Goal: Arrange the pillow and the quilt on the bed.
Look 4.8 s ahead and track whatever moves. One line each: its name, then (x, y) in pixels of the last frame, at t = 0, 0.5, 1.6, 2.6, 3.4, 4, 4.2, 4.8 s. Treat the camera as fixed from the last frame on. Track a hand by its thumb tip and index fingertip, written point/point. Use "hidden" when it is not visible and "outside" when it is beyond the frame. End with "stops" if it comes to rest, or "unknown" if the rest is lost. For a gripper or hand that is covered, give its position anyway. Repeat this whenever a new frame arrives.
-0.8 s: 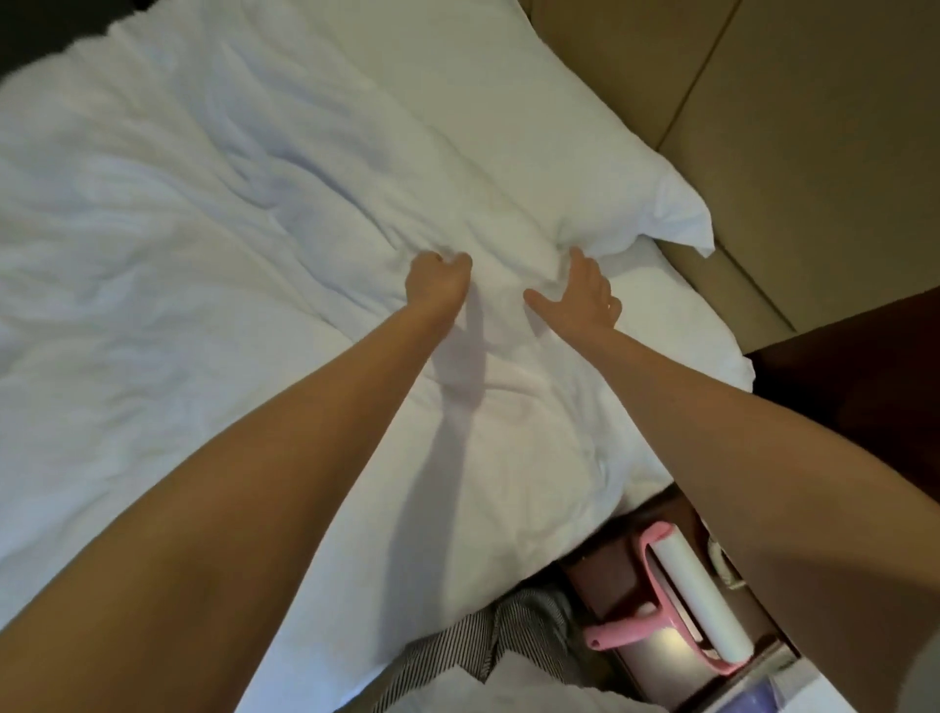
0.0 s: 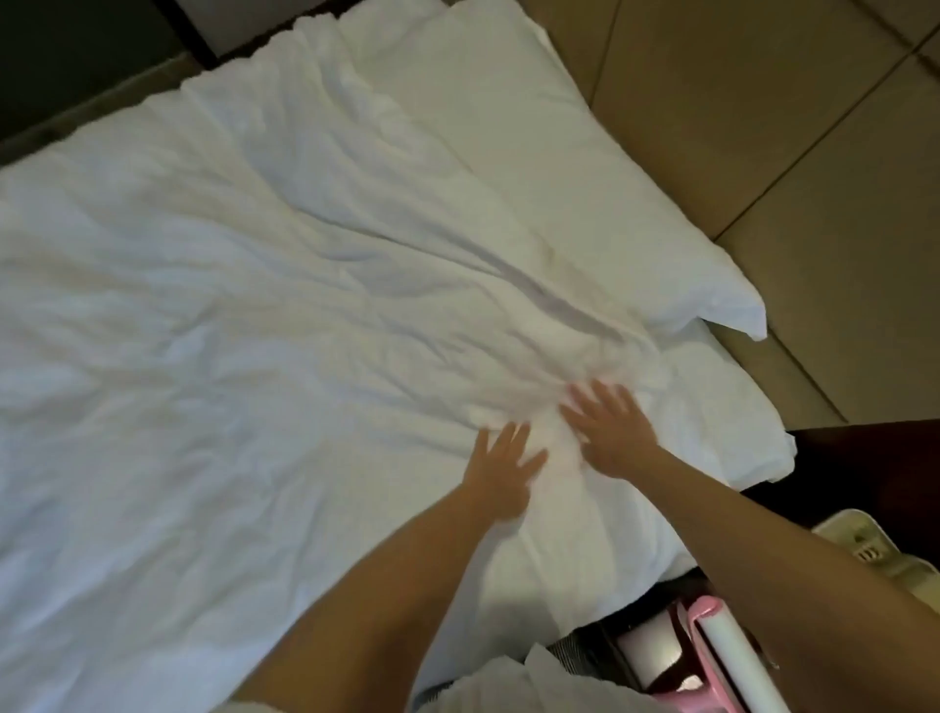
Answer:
white quilt: (220, 368) (100, 532) (177, 594) (251, 421) stops
left hand: (524, 512)/(530, 483) (434, 646)/(424, 590) outside outside outside outside outside outside
right hand: (580, 441)/(565, 395) (453, 596)/(432, 560) (330, 712)/(357, 709) outside outside outside outside outside

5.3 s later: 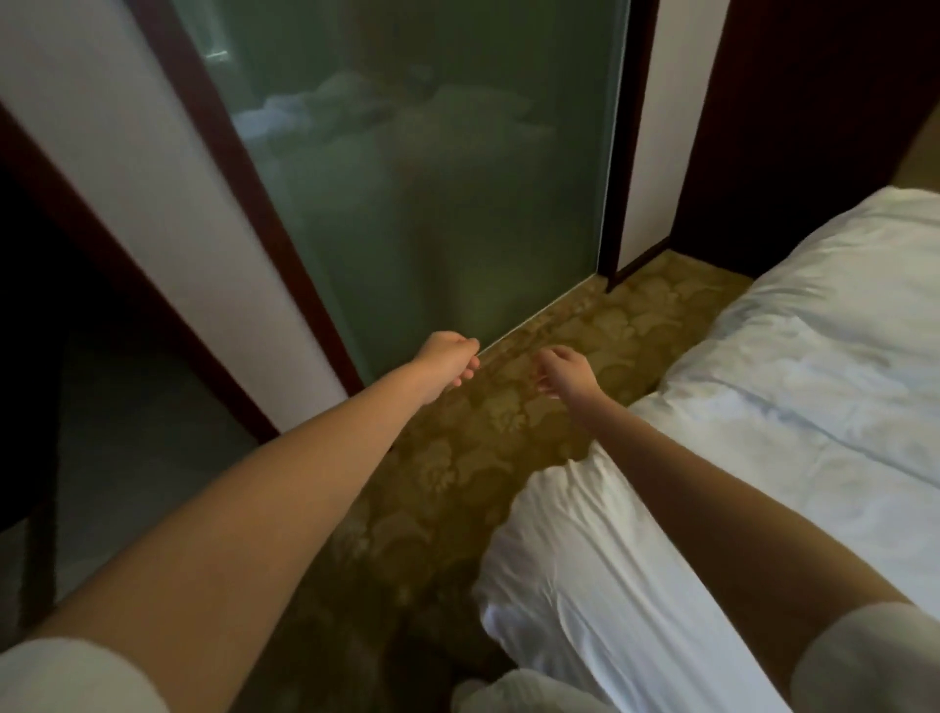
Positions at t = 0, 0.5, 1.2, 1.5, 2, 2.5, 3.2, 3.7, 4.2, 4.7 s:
white quilt: (852, 456) (852, 456) (852, 456) (852, 456) (852, 456) (852, 456) outside outside outside outside
left hand: (472, 338)/(480, 351) (565, 206)/(566, 214) (777, 152)/(769, 161) (804, 133)/(799, 139) (895, 138)/(885, 142) outside (926, 150)/(918, 160) (859, 145)/(858, 159) (854, 148)/(859, 155) (862, 138)/(862, 133)
right hand: (540, 352)/(529, 357) (581, 233)/(581, 234) (799, 182)/(795, 189) (835, 156)/(835, 164) (913, 156)/(919, 165) (928, 211)/outside (906, 162)/(914, 180) (915, 152)/(922, 170) (892, 144)/(890, 158) (888, 151)/(899, 168)

